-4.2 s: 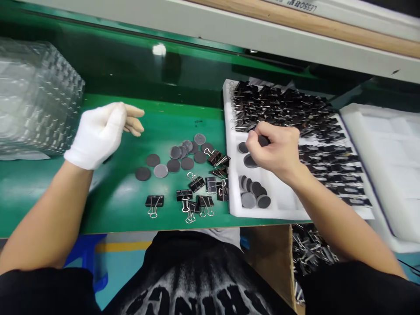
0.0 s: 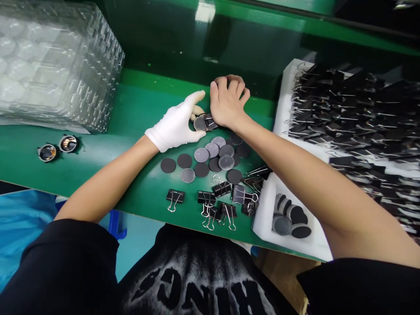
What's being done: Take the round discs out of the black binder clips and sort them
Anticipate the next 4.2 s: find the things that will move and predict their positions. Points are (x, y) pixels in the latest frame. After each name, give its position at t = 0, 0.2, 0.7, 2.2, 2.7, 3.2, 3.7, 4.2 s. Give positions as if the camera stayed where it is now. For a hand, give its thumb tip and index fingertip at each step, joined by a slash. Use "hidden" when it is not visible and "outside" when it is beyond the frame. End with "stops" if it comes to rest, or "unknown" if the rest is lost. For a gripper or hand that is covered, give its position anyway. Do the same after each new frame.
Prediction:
round metal watch case: (200, 124) (199, 125) (196, 129) (213, 121) (205, 107) (211, 130) (387, 191) (355, 203)
dark round disc: (200, 123) (199, 124) (196, 128) (213, 120) (206, 104) (212, 128) (389, 189) (356, 202)
black binder clip: (211, 122) (209, 122) (190, 120) (203, 119) (196, 111) (200, 129) (339, 186) (322, 194)
black binder clip: (221, 188) (221, 188) (223, 193) (225, 120) (216, 101) (221, 126) (395, 189) (373, 208)
left hand: (204, 133)/(206, 93) (203, 134)/(204, 95) (190, 131)/(196, 111) (207, 127)/(203, 114) (191, 100)/(192, 115) (198, 108)/(193, 130) (205, 114)/(214, 115) (199, 110)/(206, 116)
right hand: (213, 84)/(212, 86) (216, 71)/(215, 77) (225, 191)/(228, 199) (233, 68)/(222, 83) (206, 73)/(209, 80) (215, 137)/(216, 131) outside/(416, 197) (369, 213)/(370, 204)

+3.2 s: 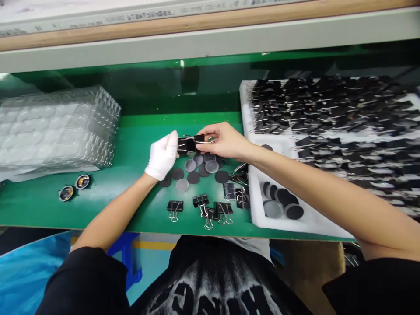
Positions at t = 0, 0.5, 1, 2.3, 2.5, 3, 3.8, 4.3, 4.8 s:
round metal watch case: (190, 144) (325, 155) (331, 174) hidden hidden hidden hidden hidden hidden
dark round disc: (190, 143) (326, 153) (331, 173) hidden hidden hidden hidden hidden hidden
black binder clip: (182, 145) (307, 162) (311, 175) hidden hidden hidden hidden hidden hidden
black binder clip: (199, 140) (335, 153) (349, 176) hidden hidden hidden hidden hidden hidden
round metal watch case: (83, 182) hidden hidden (156, 158) (181, 146) (197, 144) (201, 144) (189, 140) (189, 138)
dark round disc: hidden hidden hidden (257, 172) (215, 142) (197, 143) (201, 143) (189, 139) (189, 137)
black binder clip: hidden hidden hidden (240, 170) (240, 170) (240, 170) (241, 170) (214, 127) (204, 131)
left hand: (175, 131)/(179, 148) (181, 134)/(190, 133) (179, 132)/(187, 135) (159, 164)/(154, 154) (181, 152)/(184, 139) (187, 146)/(194, 132) (198, 150)/(205, 139) (195, 145)/(184, 136) (195, 143)/(183, 135)
right hand: (193, 148)/(194, 144) (351, 162)/(343, 154) (344, 180)/(343, 173) (261, 170)/(252, 170) (219, 140)/(213, 145) (211, 142)/(203, 150) (249, 173)/(239, 170) (211, 135)/(205, 124) (192, 97)/(194, 105)

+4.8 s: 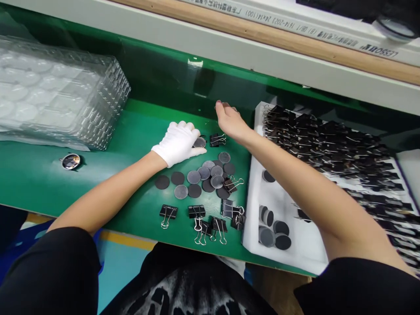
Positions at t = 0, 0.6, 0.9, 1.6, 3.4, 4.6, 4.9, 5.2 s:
round metal watch case: (199, 143) (207, 141) (207, 143) (210, 144) (219, 140) (243, 142) (243, 144) (246, 147)
dark round disc: (199, 142) (207, 140) (207, 142) (210, 143) (220, 138) (243, 140) (243, 144) (246, 146)
black binder clip: (216, 140) (215, 140) (215, 141) (202, 141) (210, 139) (230, 140) (229, 140) (233, 143)
black binder clip: (230, 186) (230, 186) (230, 186) (239, 145) (228, 140) (252, 144) (253, 142) (258, 145)
left hand: (204, 150)/(193, 138) (213, 147)/(201, 135) (215, 150)/(199, 137) (207, 149)/(211, 133) (220, 142)/(215, 134) (237, 140)/(217, 144) (239, 133)/(215, 144) (245, 137)/(217, 146)
right hand: (216, 103)/(213, 111) (222, 110)/(222, 112) (228, 103)/(226, 108) (245, 145)/(246, 150) (235, 100)/(225, 112) (233, 148)/(237, 141) (238, 146)/(239, 137) (233, 147)/(242, 142)

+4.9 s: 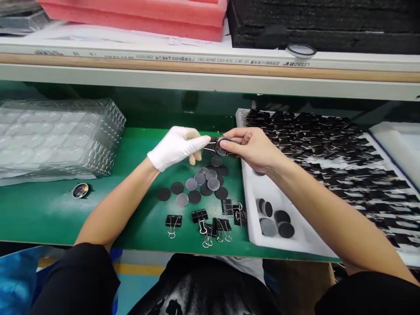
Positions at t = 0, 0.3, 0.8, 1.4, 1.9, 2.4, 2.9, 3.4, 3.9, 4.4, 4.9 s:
round metal watch case: (222, 146) (224, 148) (228, 150) (331, 206) (330, 212) (319, 208) hidden hidden hidden hidden hidden
dark round disc: (222, 146) (225, 147) (228, 150) (331, 205) (330, 211) (319, 208) hidden hidden hidden hidden hidden
black binder clip: (211, 145) (215, 147) (218, 150) (314, 208) (312, 212) (303, 208) hidden hidden hidden hidden hidden
black binder clip: (232, 144) (235, 145) (236, 148) (344, 206) (343, 214) (333, 211) hidden hidden hidden hidden hidden
round metal watch case: hidden hidden hidden hidden hidden (185, 157) (170, 156) (185, 155) (194, 159) stops
dark round disc: hidden hidden hidden hidden hidden hidden (277, 220) (281, 215) (201, 158) (195, 158) (193, 158)
left hand: (215, 138)/(201, 151) (220, 140)/(202, 152) (223, 142)/(205, 155) (212, 139)/(211, 146) (205, 140)/(206, 148) (201, 138)/(201, 147) (177, 166)/(175, 150) (194, 159)/(188, 147) (196, 165)/(194, 154) (197, 166)/(195, 143) (196, 164)/(191, 156)
right hand: (216, 148)/(219, 142) (214, 150)/(222, 145) (220, 153)/(224, 148) (344, 213)/(334, 205) (341, 215)/(327, 207) (331, 213)/(324, 208) (280, 228)/(272, 219) (286, 227)/(279, 210) (205, 163)/(200, 156) (206, 167)/(201, 162) (233, 212)/(237, 208)

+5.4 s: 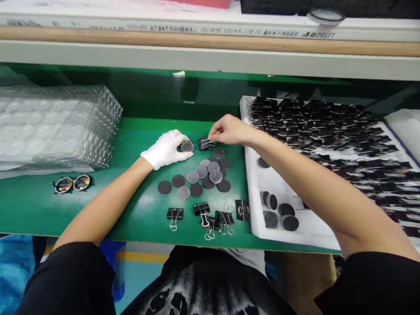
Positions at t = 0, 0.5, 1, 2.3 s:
black binder clip: (205, 144) (201, 148) (201, 146) (182, 144)
right hand: (212, 139)/(212, 141) (186, 113)/(192, 118) (199, 108)/(200, 114) (192, 115)/(201, 121)

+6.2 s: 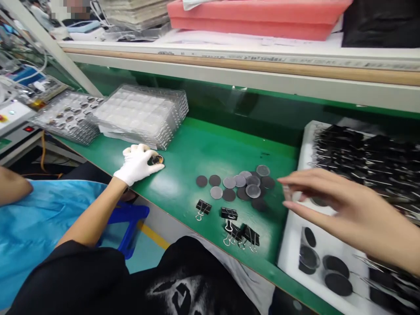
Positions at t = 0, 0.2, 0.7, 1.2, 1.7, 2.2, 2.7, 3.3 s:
round metal watch case: (157, 160) (204, 167) (230, 156) (231, 153) (234, 152) (233, 152) (242, 150) (245, 151)
dark round disc: (287, 192) (249, 166) (231, 155) (231, 153) (235, 152) (233, 151) (242, 150) hidden
black binder clip: (228, 214) (228, 214) (228, 214) (233, 209) (253, 154) (252, 160) (249, 155) (254, 146)
left hand: (163, 166)/(157, 158) (205, 172)/(201, 161) (233, 164)/(229, 151) (235, 161)/(233, 141) (235, 159)/(238, 145) (232, 157)/(232, 148) (239, 156)/(245, 146) (242, 161)/(256, 148)
right hand: (287, 204)/(279, 188) (244, 174)/(249, 163) (232, 161)/(231, 152) (233, 208)/(236, 217) (255, 151)/(254, 156) (250, 126)/(254, 128) (263, 126)/(262, 125) (201, 211)/(196, 199)

